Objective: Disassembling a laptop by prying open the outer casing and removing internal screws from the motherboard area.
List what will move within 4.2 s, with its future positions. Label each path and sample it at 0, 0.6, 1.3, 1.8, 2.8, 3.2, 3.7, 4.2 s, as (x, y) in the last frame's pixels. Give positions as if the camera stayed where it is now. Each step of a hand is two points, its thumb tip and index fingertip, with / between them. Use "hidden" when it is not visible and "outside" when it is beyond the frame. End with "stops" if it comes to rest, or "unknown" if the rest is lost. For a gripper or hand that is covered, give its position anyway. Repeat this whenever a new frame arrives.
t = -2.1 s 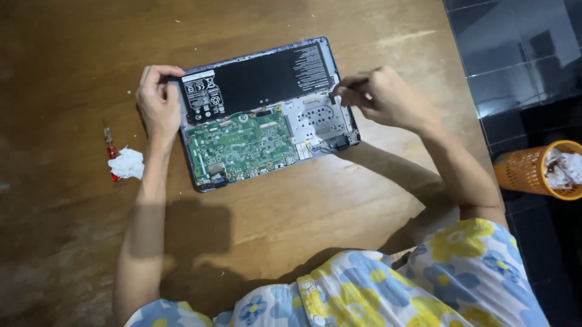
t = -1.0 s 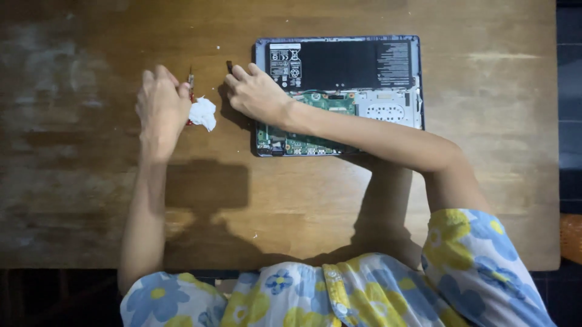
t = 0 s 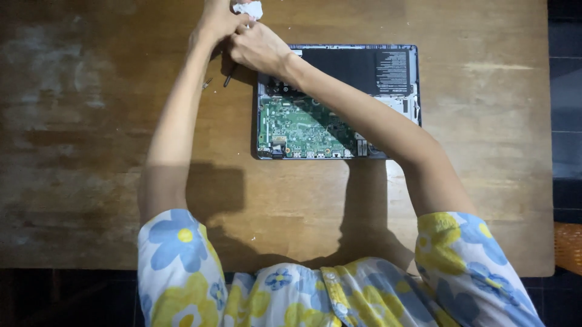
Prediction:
red-handled screwdriver: hidden hidden (291, 55) (275, 9) (264, 45) (263, 53) stops
thin black brush: (233, 69) (215, 68) (253, 38) (234, 52) stops
left hand: (251, 19)/(248, 4) (217, 89)/(190, 65) (243, 37)/(256, 48) (254, 53)/(261, 42) (265, 62)/(266, 51) stops
right hand: (242, 44)/(240, 47) (238, 43)/(238, 44) (285, 54)/(282, 41) (262, 10)/(270, 16) (251, 57)/(263, 58) (250, 67)/(255, 61) (253, 64)/(256, 60) (255, 66)/(263, 61)

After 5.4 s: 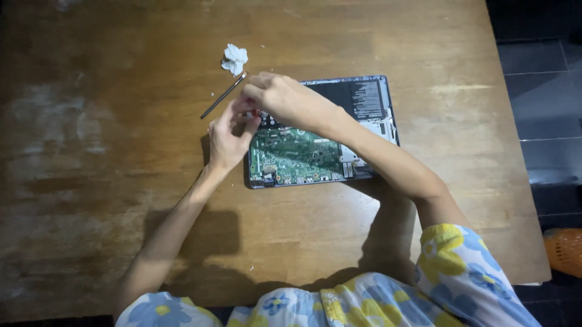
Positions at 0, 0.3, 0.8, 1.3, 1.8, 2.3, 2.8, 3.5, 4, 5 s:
red-handled screwdriver: (254, 109) (253, 106) (248, 106) (243, 105) (250, 103) (245, 100) hidden hidden hidden hidden
left hand: (262, 119)/(254, 104) (256, 111)/(255, 110) (262, 110)/(254, 114) (263, 107)/(243, 112) (257, 112)/(254, 104) (259, 110)/(257, 112) (261, 109)/(256, 108) (259, 113)/(253, 116) stops
right hand: (246, 107)/(249, 102) (249, 110)/(255, 103) (256, 104)/(254, 105) (239, 102)/(248, 100) (247, 100)/(253, 100) (243, 102)/(250, 103) (247, 104)/(259, 106) (236, 112)/(256, 109) (235, 107)/(247, 105) (250, 119)/(247, 117)

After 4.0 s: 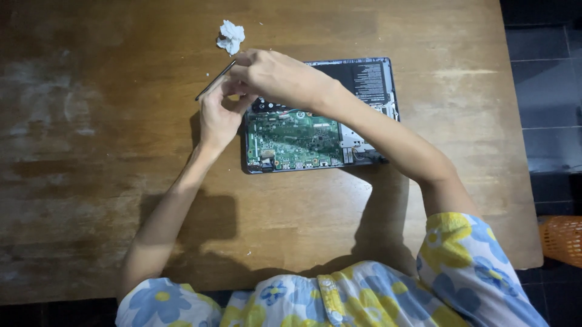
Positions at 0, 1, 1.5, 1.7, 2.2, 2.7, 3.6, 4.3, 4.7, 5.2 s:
right hand: (233, 88)/(246, 86) (248, 101)/(245, 99) (244, 90)/(248, 87) (250, 91)/(236, 91) (248, 84)/(239, 85) (259, 83)/(247, 87) (245, 82)/(237, 84) (252, 87)/(242, 87) (259, 83)/(246, 82) (255, 87)/(247, 88)

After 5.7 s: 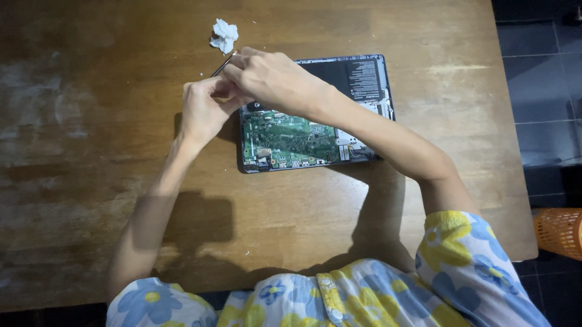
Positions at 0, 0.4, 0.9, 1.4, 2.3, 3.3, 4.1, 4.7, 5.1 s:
red-handled screwdriver: hidden hidden hidden hidden hidden hidden (236, 82) (252, 78) (278, 69)
left hand: (252, 96)/(236, 100) (254, 95)/(243, 90) (251, 98)/(239, 93) (250, 100)/(239, 96) (250, 91)/(238, 100) (246, 90)/(239, 97) (249, 93)/(238, 90) (224, 92)/(242, 81) (256, 99)/(250, 95)
right hand: (245, 83)/(241, 80) (248, 83)/(237, 79) (235, 89)/(234, 83) (238, 89)/(243, 83) (246, 87)/(245, 93) (255, 85)/(239, 89) (251, 79)/(246, 82) (250, 73)/(253, 68) (283, 62)/(285, 59)

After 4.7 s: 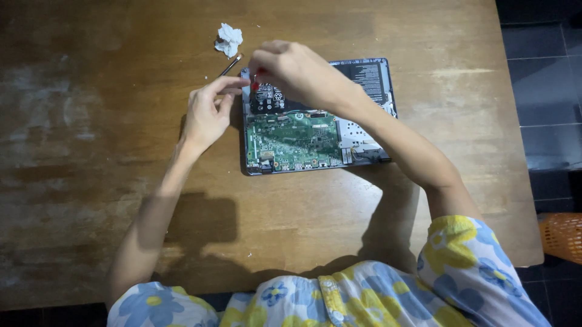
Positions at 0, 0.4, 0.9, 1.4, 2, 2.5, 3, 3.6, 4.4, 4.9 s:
red-handled screwdriver: (256, 82) (282, 73) (299, 77) (299, 80) (301, 83) (302, 83) (301, 81) (297, 82) (295, 88) (294, 91)
left hand: (229, 95)/(247, 84) (261, 102)/(255, 98) (270, 103)/(269, 98) (281, 98)/(280, 97) (279, 96)/(285, 90) (278, 98)/(283, 94) (275, 97)/(278, 95) (270, 99)/(273, 97) (267, 106)/(275, 104) (273, 107)/(277, 104)
right hand: (255, 77)/(257, 72) (288, 66)/(289, 63) (307, 71)/(307, 68) (306, 72)/(309, 71) (309, 72)/(310, 74) (310, 74)/(311, 74) (308, 71)/(309, 72) (304, 74)/(306, 74) (303, 79)/(303, 78) (305, 84)/(302, 80)

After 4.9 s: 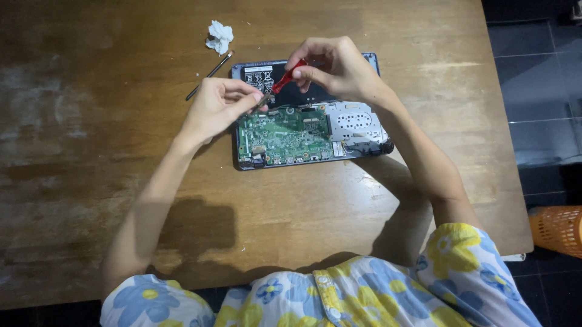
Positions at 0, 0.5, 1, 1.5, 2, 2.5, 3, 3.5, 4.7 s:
red-handled screwdriver: (282, 83) (282, 88) (284, 87) (284, 78) (284, 76) (283, 77) (282, 80) (280, 77) (308, 71)
left hand: (262, 100)/(265, 97) (267, 104)/(270, 98) (266, 97)/(273, 91) (269, 97)/(267, 91) (267, 90)/(263, 90) (266, 88)/(263, 92) (263, 90)/(265, 82) (267, 88)/(261, 91) (279, 85)/(274, 80)
right hand: (291, 75)/(289, 71) (290, 84)/(286, 77) (290, 81)/(288, 76) (289, 69)/(291, 71) (287, 68)/(291, 70) (288, 67)/(293, 72) (285, 73)/(291, 75) (286, 67)/(291, 72) (318, 62)/(322, 62)

